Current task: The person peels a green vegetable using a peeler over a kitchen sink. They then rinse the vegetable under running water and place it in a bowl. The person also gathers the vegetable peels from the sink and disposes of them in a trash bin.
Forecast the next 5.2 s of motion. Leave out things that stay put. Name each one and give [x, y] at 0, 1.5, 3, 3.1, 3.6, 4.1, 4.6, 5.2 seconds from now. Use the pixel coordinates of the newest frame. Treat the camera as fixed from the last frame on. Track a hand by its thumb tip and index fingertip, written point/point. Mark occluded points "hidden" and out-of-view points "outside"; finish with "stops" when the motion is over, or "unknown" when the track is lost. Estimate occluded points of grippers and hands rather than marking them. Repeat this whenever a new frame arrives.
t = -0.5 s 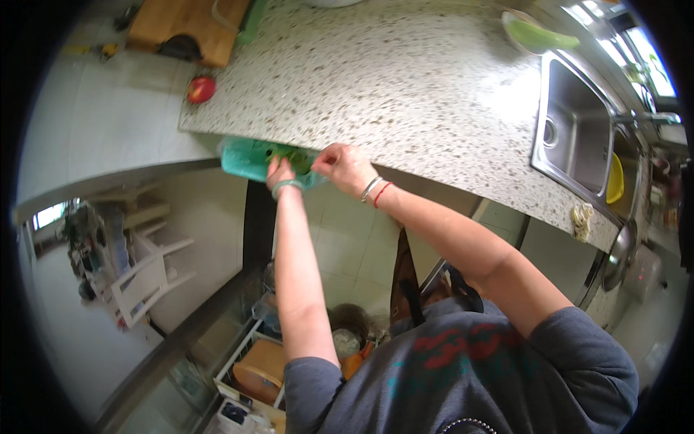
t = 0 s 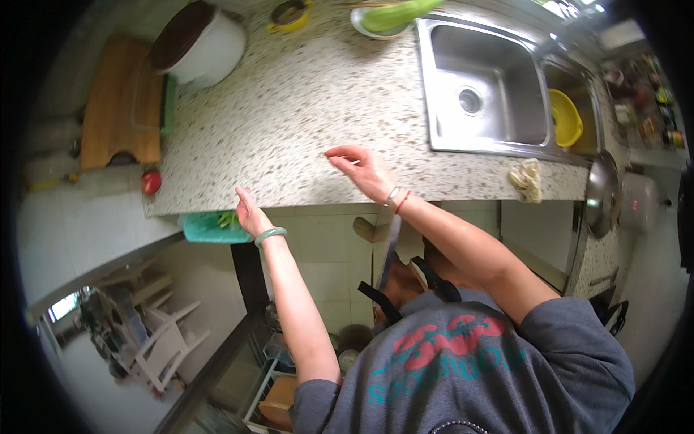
pale yellow dishcloth: [526, 180] [517, 127] [463, 121] [475, 105] [398, 93] [412, 90] stops
left hand: [243, 186]/[246, 194] [510, 110]/[515, 120] [466, 121]/[465, 116] [472, 113]/[472, 103] [417, 90]/[393, 84] unknown
right hand: [335, 160]/[330, 156] [538, 130]/[531, 136] [509, 102]/[503, 103] [496, 94]/[492, 89] [462, 14]/[449, 24] unknown

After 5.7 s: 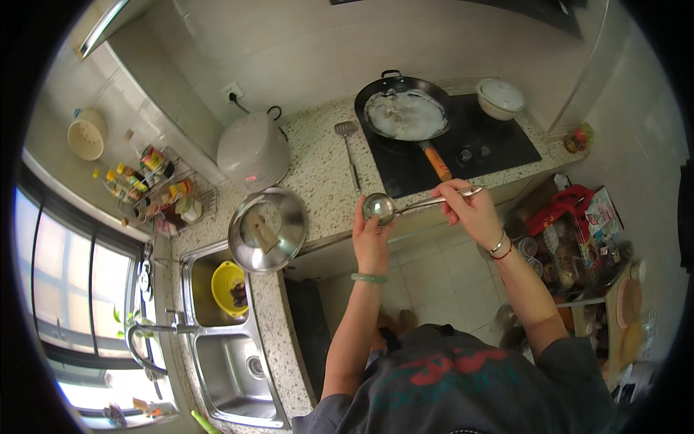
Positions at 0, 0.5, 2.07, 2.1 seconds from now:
steel ladle: [393, 208] [427, 111] [396, 93] [396, 93]
left hand: [375, 216]/[363, 197] [416, 163]/[412, 166] [442, 163]/[441, 166] [442, 163]/[441, 166]
right hand: [442, 188]/[434, 197] [459, 96]/[452, 104] [401, 81]/[405, 88] [400, 81]/[405, 88]

